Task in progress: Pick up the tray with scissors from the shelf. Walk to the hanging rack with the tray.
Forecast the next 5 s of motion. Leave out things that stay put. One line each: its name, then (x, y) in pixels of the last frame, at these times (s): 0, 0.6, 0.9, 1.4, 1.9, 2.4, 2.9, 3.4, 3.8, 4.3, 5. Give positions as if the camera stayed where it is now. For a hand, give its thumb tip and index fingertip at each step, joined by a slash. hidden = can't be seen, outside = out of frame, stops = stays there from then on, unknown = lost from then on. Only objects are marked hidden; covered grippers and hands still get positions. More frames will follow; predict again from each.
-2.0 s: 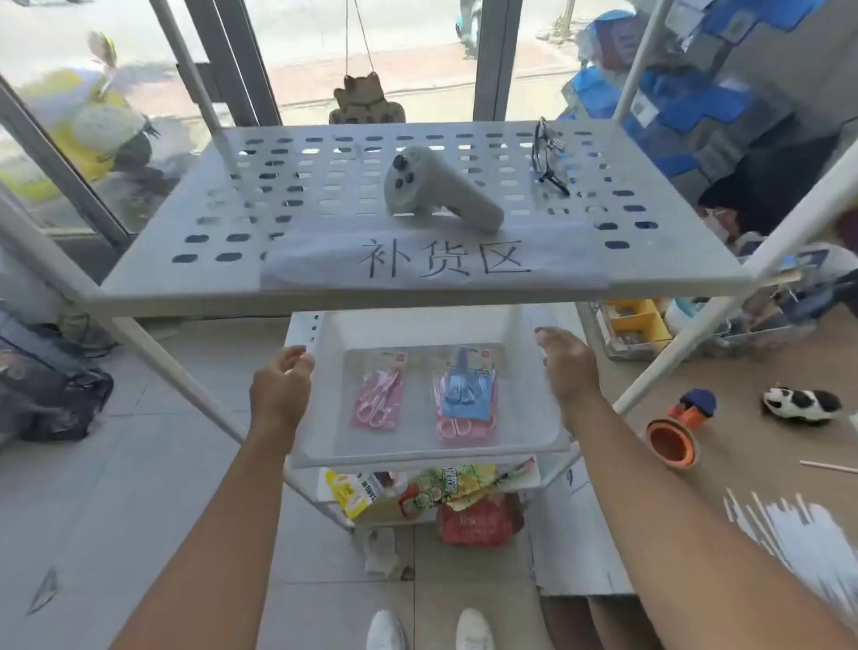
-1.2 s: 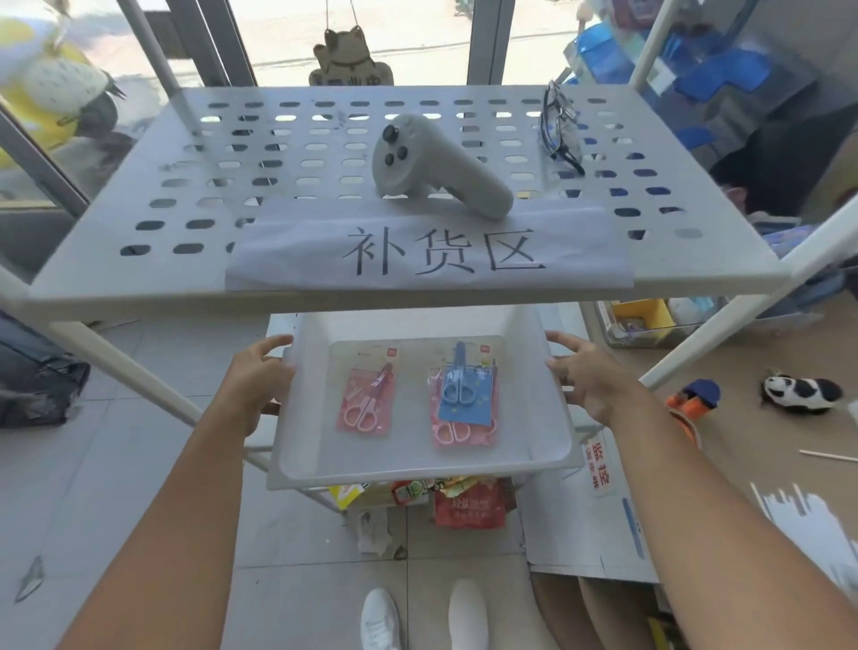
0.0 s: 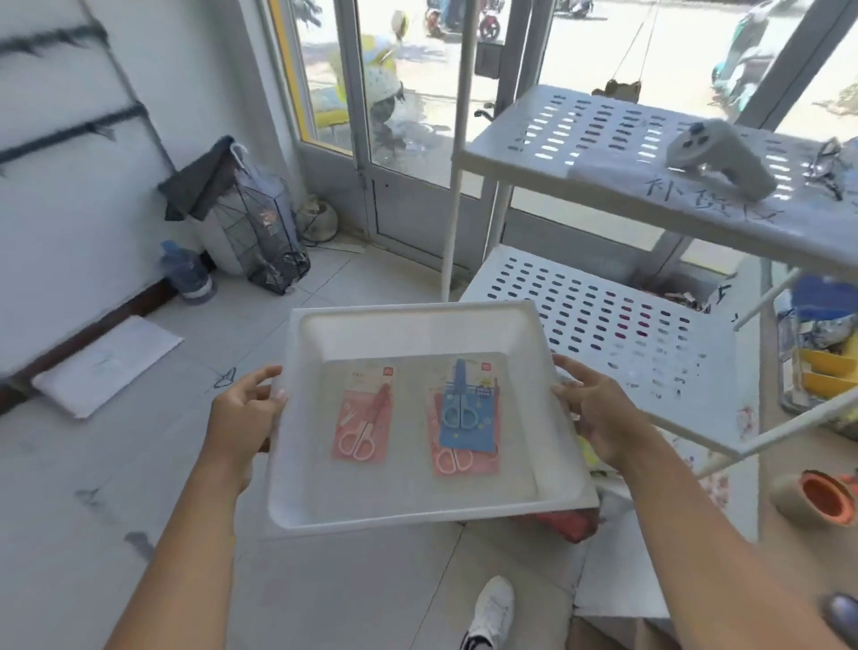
white plastic tray: (426, 415) (42, 556) outside outside outside hidden hidden hidden outside outside outside
left hand: (282, 394)/(286, 367) outside outside outside unknown
right hand: (555, 387)/(542, 357) (257, 406)/(246, 380) (112, 394)/(100, 373) outside outside outside outside outside outside outside outside

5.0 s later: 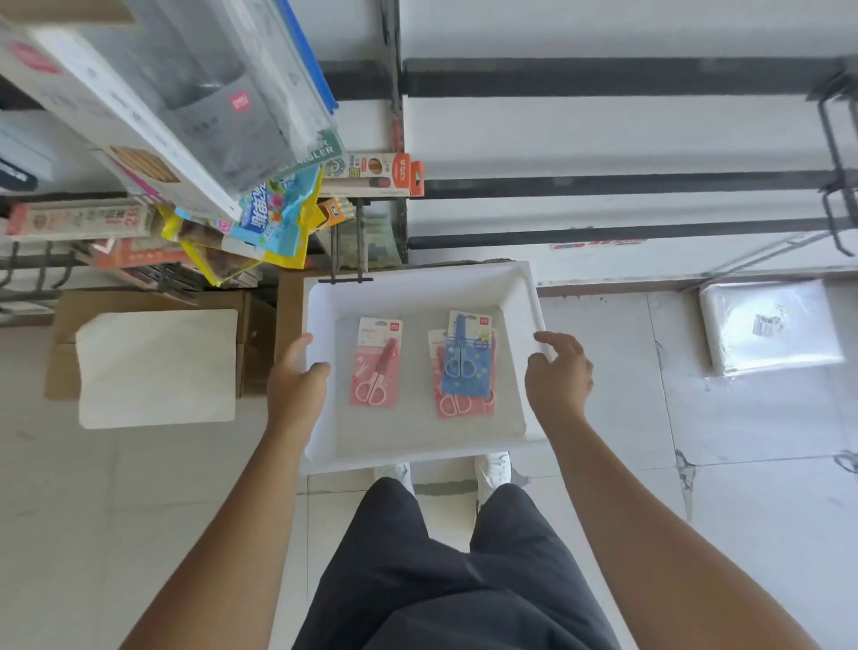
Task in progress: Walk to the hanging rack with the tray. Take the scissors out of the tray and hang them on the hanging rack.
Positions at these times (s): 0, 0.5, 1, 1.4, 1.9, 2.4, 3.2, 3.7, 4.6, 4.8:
white plastic tray: (422, 367) (442, 365) stops
pink scissors pack: (377, 363) (377, 363) (377, 363) (386, 360) (379, 349) (389, 314) (415, 64) hidden hidden hidden
blue scissors pack: (466, 355) (466, 355) (466, 355) (459, 358) (466, 348) (468, 307) (602, 60) hidden hidden hidden
left hand: (321, 362)/(313, 332) (374, 346)/(365, 333) (406, 345)/(357, 335) (397, 345)/(395, 329) (383, 334)/(378, 323) (389, 326)/(390, 305) unknown
right hand: (542, 362)/(531, 336) (478, 360)/(474, 346) (486, 348)/(489, 335) (454, 363)/(485, 347) (469, 360)/(493, 316) (501, 320)/(498, 308) outside unknown

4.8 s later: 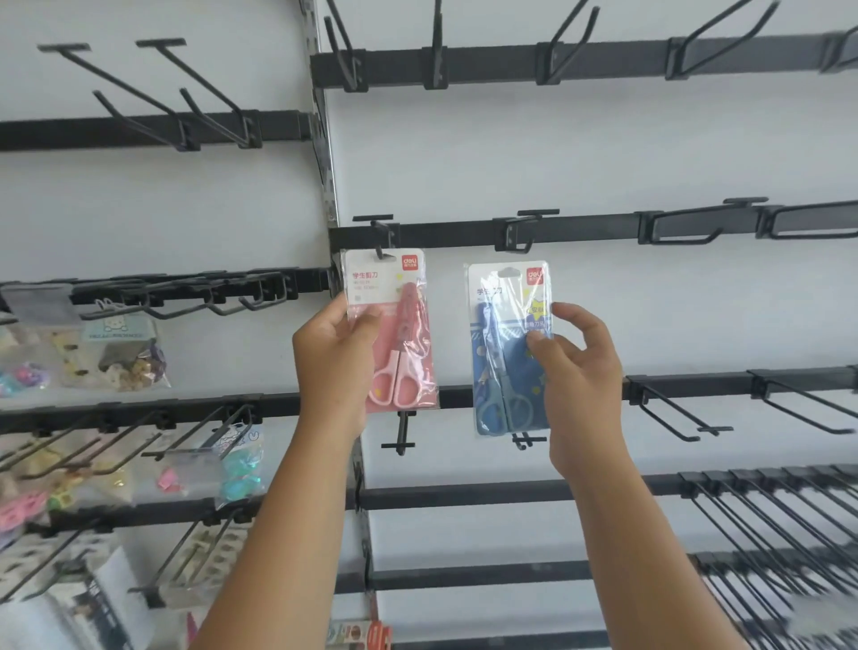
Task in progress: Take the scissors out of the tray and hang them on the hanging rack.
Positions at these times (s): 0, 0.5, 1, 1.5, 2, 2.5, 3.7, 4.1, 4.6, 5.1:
pink scissors pack: (391, 330) (386, 323) (382, 323) (383, 321) (377, 320) (388, 338) stops
blue scissors pack: (511, 348) (531, 310) (529, 320) (519, 319) (534, 305) stops
left hand: (375, 309)/(383, 285) (371, 307)/(380, 297) (367, 307)/(378, 298) (368, 306)/(383, 302) (367, 327)/(375, 326) (420, 443)/(395, 423) outside outside outside outside
right hand: (534, 333)/(547, 308) (557, 293)/(569, 270) (560, 301)/(575, 265) (549, 304)/(549, 287) (564, 310)/(572, 282) (540, 425)/(540, 389) outside outside outside outside

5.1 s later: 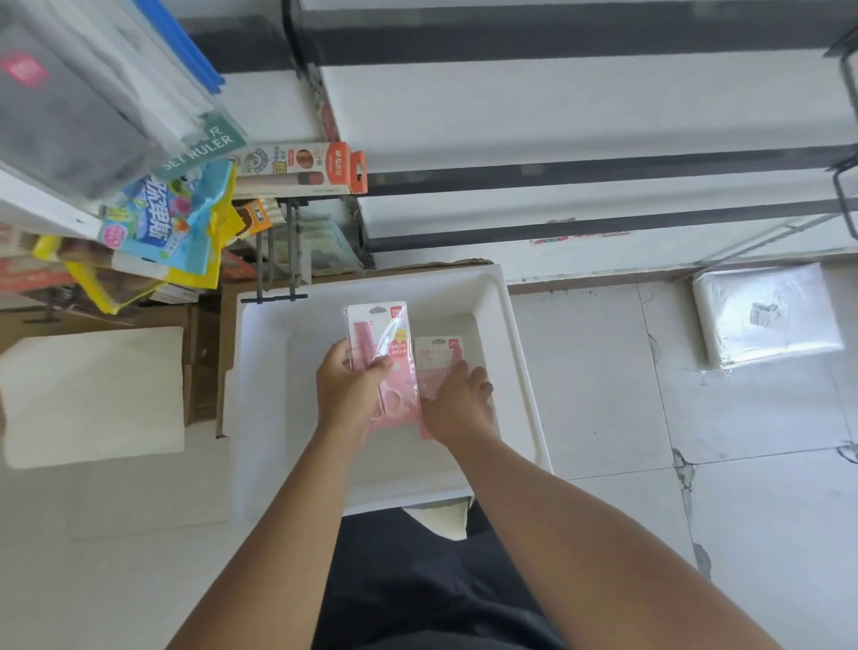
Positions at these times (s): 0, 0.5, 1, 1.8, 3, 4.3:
pink scissors pack with yellow star: (383, 365) (356, 359) (356, 352) (490, 391) hidden hidden
pink scissors pack: (441, 379) (450, 382) (450, 335) (662, 342) hidden hidden
left hand: (390, 358)/(375, 346) (358, 355)/(341, 337) (363, 355)/(354, 337) (518, 426)/(529, 384) unknown
right hand: (420, 397)/(461, 355) (435, 394)/(466, 345) (445, 376)/(440, 356) (724, 422)/(690, 376) unknown

